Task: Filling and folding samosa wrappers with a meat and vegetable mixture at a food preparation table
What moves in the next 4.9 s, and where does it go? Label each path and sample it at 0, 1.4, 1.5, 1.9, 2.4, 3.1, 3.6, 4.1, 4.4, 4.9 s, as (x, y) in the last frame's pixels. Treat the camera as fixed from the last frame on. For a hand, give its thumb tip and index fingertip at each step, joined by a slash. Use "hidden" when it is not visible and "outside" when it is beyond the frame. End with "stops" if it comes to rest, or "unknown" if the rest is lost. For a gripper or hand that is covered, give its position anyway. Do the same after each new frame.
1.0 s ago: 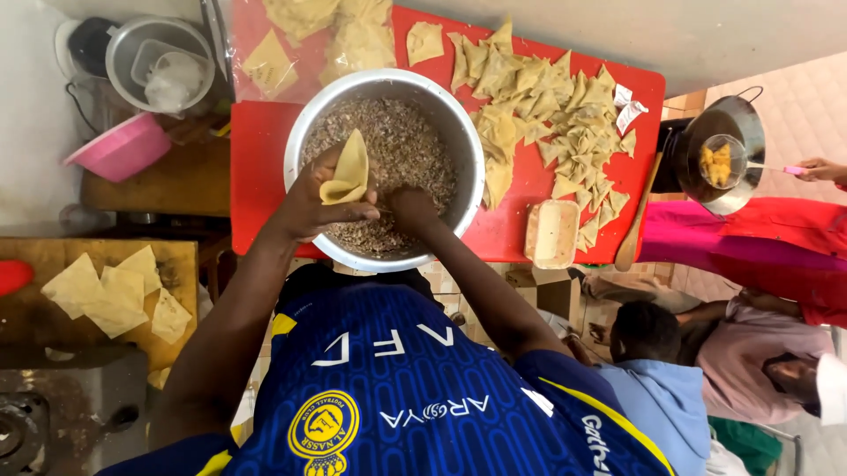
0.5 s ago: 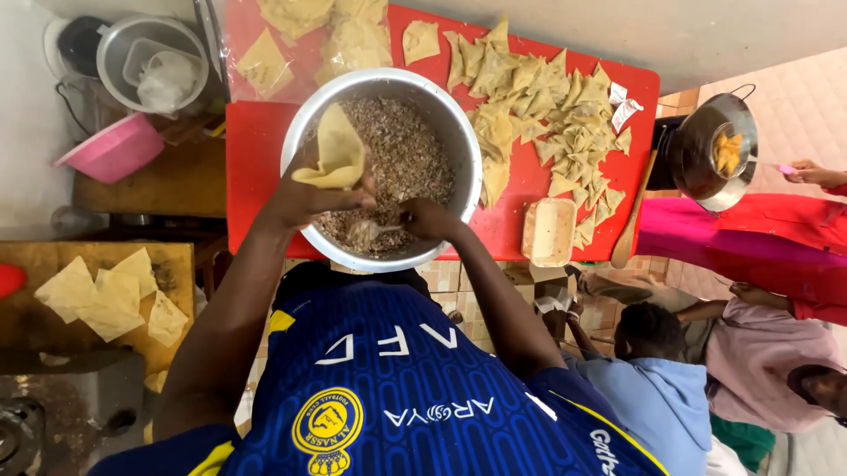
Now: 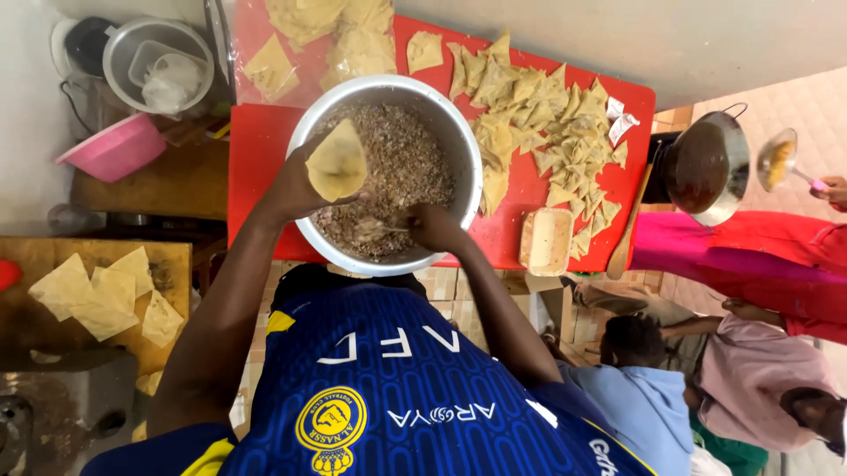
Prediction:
samosa wrapper folded into a triangular pocket: (337, 163) (413, 173) (413, 178) (426, 183) (482, 186) (499, 185) (484, 190) (515, 188) (504, 177) (538, 183)
left hand: (358, 206)/(347, 133) (435, 218)/(423, 190) (433, 220)/(436, 192) (423, 213)/(436, 194) (485, 160)/(504, 157) (495, 190)/(501, 174) (482, 200)/(489, 186) (500, 202)/(503, 183) (504, 171)/(501, 150) (536, 198)/(532, 185)
right hand: (409, 229)/(408, 224) (435, 224)/(434, 181) (441, 224)/(439, 188) (452, 202)/(464, 181) (487, 193)/(494, 195) (526, 262)/(536, 252) (566, 232)/(579, 246) (504, 211)/(534, 187) (497, 200)/(539, 178) (534, 248)/(550, 233)

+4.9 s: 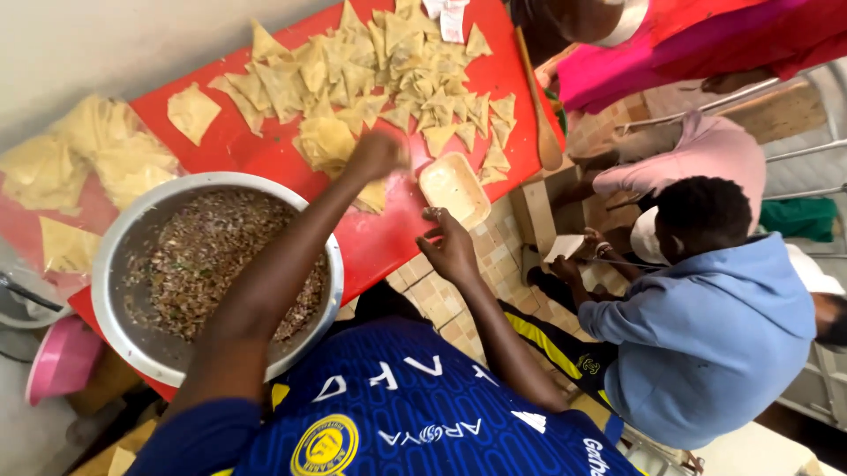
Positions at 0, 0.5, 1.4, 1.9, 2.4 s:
pale yellow samosa wrapper: hidden (357, 178) (293, 209) (278, 242) (256, 252)
left hand: (407, 172)/(396, 161) (379, 138)/(373, 122) (269, 240)/(274, 205) (249, 280)/(224, 244) (204, 294)/(176, 280)
right hand: (420, 240)/(427, 213) (370, 196)/(366, 186) (309, 206)/(310, 190) (247, 259)/(251, 235) (209, 274)/(212, 274)

